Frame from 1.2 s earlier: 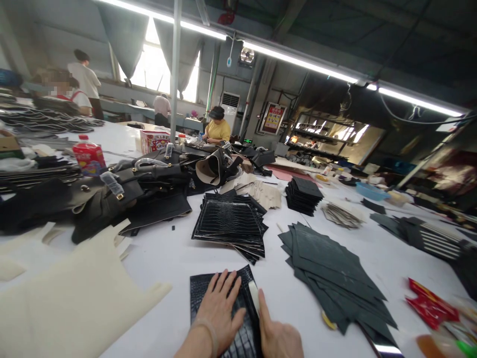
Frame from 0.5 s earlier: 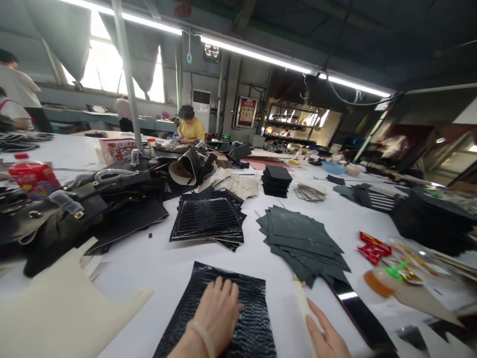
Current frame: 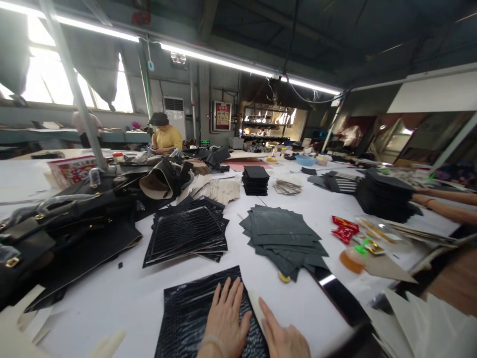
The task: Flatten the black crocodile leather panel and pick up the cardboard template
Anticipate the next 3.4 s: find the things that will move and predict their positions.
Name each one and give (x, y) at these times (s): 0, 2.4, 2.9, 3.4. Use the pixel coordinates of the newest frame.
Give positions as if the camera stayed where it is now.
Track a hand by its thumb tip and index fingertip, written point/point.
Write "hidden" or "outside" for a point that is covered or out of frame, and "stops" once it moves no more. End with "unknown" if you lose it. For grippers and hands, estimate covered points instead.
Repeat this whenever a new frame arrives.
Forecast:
black crocodile leather panel: (209, 320) (204, 324) (202, 331) (208, 327)
white flat smoothing tool: (258, 310) (241, 279) (240, 298) (240, 322)
left hand: (251, 312)/(245, 284) (249, 311)/(241, 282) (251, 339)/(256, 325) outside/(228, 323)
right hand: (270, 320)/(263, 299) (259, 299)/(245, 272) unknown

